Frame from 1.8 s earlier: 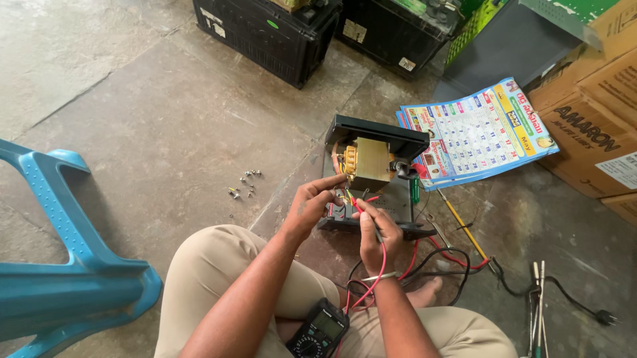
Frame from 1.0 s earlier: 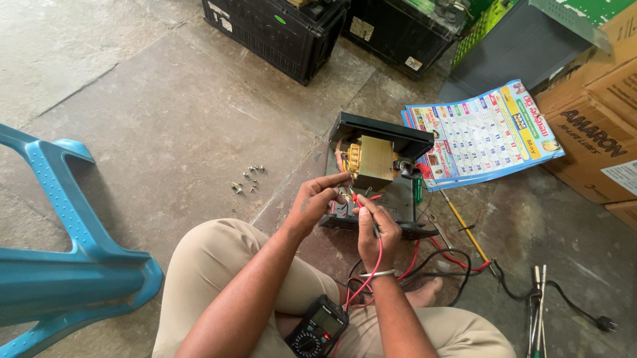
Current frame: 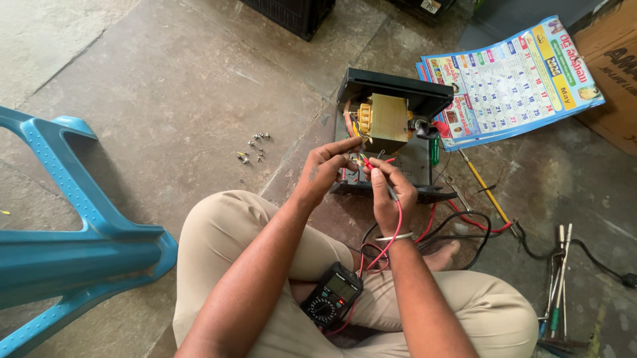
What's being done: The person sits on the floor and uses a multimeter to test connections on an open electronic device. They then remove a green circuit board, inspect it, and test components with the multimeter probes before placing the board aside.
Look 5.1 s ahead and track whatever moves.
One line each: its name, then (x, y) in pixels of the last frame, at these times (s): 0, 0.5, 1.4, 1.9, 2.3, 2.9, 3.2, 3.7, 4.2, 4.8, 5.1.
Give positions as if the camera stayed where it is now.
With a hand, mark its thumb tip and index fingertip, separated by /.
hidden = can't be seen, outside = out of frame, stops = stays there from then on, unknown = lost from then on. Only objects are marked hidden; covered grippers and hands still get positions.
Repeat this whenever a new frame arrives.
red multimeter probe: (378, 176) (378, 177) (449, 161) (454, 158) (455, 156) (456, 163) (454, 151) (420, 160) (402, 156) (399, 156) (388, 161)
black multimeter probe: (350, 151) (350, 152) (317, 140) (302, 137) (304, 136) (305, 156) (313, 156) hidden hidden hidden (351, 169)
left hand: (345, 158)/(358, 140) (345, 158)/(358, 140) (311, 138)/(317, 130) (297, 134)/(300, 125) (298, 133)/(302, 125) (302, 141)/(300, 133) (325, 152)/(319, 143) (335, 166)/(333, 168) (338, 167)/(336, 171) (353, 166)/(359, 161) (351, 171)/(357, 171)
right hand: (375, 170)/(372, 160) (376, 170)/(370, 161) (456, 160)/(450, 149) (462, 156)/(454, 146) (454, 155)/(453, 141) (473, 153)/(453, 151) (468, 142)/(446, 140) (414, 147)/(405, 144) (372, 181)/(391, 159) (377, 176)/(388, 150) (370, 183)/(379, 160)

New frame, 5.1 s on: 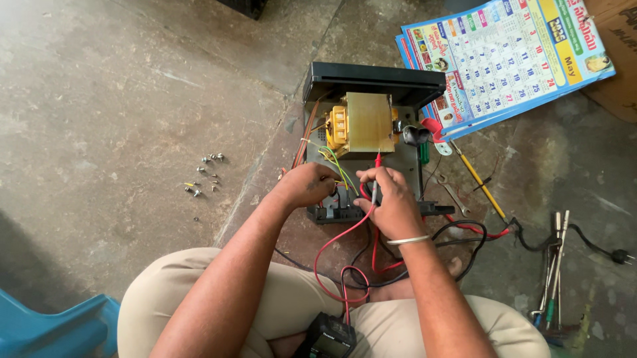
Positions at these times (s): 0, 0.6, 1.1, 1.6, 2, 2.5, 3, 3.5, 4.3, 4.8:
red multimeter probe: (376, 177) (374, 176) (367, 173) (367, 177) (377, 174) (388, 172) (389, 172) (390, 172) (392, 175) (394, 179)
left hand: (331, 184)/(338, 181) (331, 187)/(334, 182) (330, 179)/(325, 183) (323, 184)/(333, 176) (336, 183)/(331, 192) (338, 183)/(343, 178) (340, 190)/(330, 193) (341, 187)/(341, 195) (347, 188)/(342, 195) (352, 181)/(347, 183)
right hand: (357, 204)/(366, 178) (355, 195)/(365, 174) (355, 189)/(360, 173) (354, 189)/(359, 176) (365, 179)/(367, 173) (375, 173)/(378, 164) (377, 173)/(378, 162) (377, 174)/(379, 163) (379, 176)/(381, 166) (378, 178)/(381, 169)

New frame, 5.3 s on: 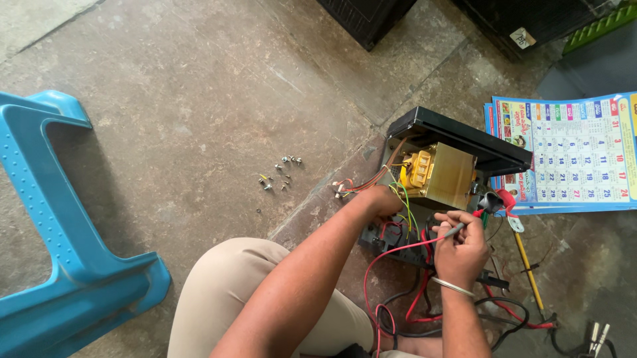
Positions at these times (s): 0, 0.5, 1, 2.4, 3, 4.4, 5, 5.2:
red multimeter probe: (461, 226) (462, 223) (459, 220) (477, 224) (450, 206) (444, 203) stops
black multimeter probe: hidden hidden hidden hidden (401, 195) hidden (396, 207) (392, 210)
left hand: (401, 210)/(396, 216) (411, 202)/(398, 225) (401, 187)/(396, 201) (424, 191)/(407, 195) (405, 200)/(405, 191) (406, 206)/(411, 199) (393, 209)/(394, 186) (382, 211)/(401, 204)
right hand: (444, 221)/(451, 214) (445, 218)/(451, 212) (444, 216)/(450, 208) (471, 213)/(487, 193) (442, 203)/(436, 197) (435, 202)/(430, 198) stops

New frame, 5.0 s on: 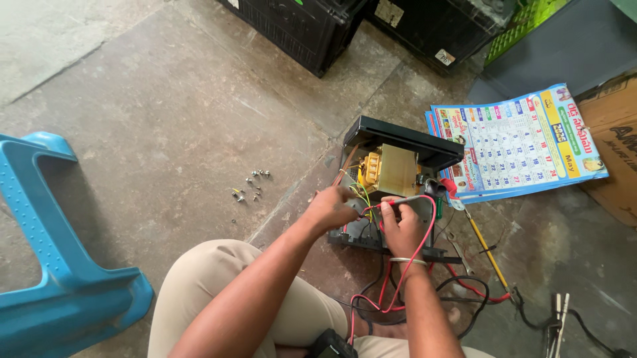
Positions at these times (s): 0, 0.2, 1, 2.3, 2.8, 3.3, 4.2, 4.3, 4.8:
left hand: (354, 215)/(353, 196) (342, 217)/(360, 210) (342, 218)/(350, 207) (340, 219)/(348, 214) (347, 223)/(351, 217) (355, 222)/(368, 215) (338, 214)/(348, 208) (337, 214)/(348, 208) (339, 219)/(345, 212)

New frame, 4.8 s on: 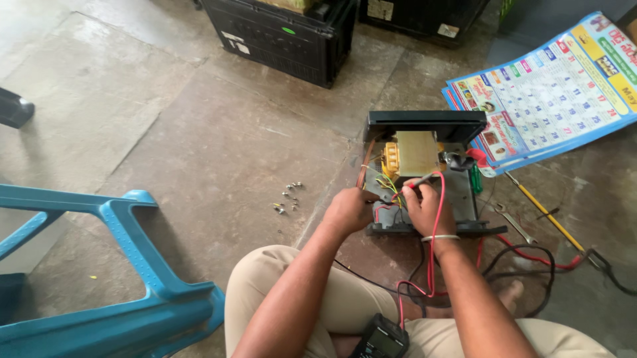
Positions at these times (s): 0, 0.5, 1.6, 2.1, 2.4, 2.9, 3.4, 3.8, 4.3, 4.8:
red multimeter probe: (419, 181) (420, 187) (430, 176) (433, 172) (463, 187) (527, 258) (530, 260) (506, 260) (490, 268) (472, 267)
black multimeter probe: (377, 201) (380, 212) outside hidden hidden hidden hidden hidden hidden hidden
green circuit board with heat sinks: hidden outside outside (174, 224) (293, 235) (357, 270) (371, 277) (373, 278) (374, 286) (384, 302)
left hand: (370, 207)/(376, 200) (372, 221)/(381, 212) outside (165, 319)/(186, 242) (285, 296)/(309, 247) (360, 331)/(394, 291) (353, 353)/(397, 311) (353, 349)/(400, 307) outside/(379, 321) outside/(376, 333)
right hand: (408, 189)/(408, 187) (408, 194)/(409, 191) (421, 178)/(417, 176) (420, 174)/(416, 171) (453, 182)/(448, 172) (511, 266)/(503, 244) (527, 272)/(514, 241) (508, 265)/(484, 241) (492, 269)/(472, 256) (473, 272)/(454, 253)

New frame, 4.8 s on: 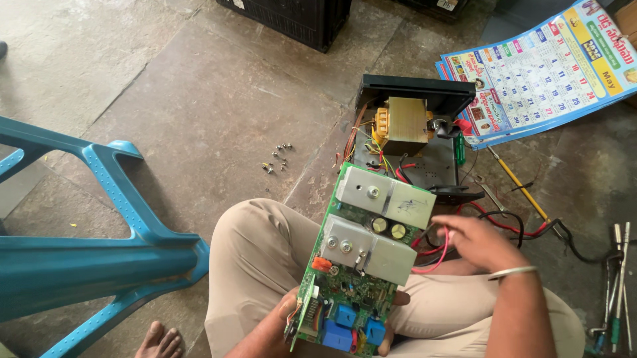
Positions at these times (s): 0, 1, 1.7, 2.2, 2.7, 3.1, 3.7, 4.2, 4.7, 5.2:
green circuit board with heat sinks: (362, 261) (388, 261) (395, 241) (549, 267) (444, 240) (403, 220) (398, 232) stops
left hand: (293, 297)/(352, 272) (328, 297)/(393, 281) (333, 260)/(390, 278) (356, 252)/(385, 252) (338, 259)/(365, 229) (368, 269)/(373, 251) (346, 257)/(355, 244) (346, 258)/(355, 249) (338, 247)/(355, 246) (347, 256)/(361, 245)
right hand: (447, 236)/(431, 219) (422, 252)/(428, 190) (419, 247)/(466, 165) (456, 226)/(465, 168) (448, 224)/(441, 183) (415, 217)/(466, 175) (434, 211)/(451, 193) (451, 212)/(459, 191) (453, 211)/(450, 207) (455, 214)/(454, 199)

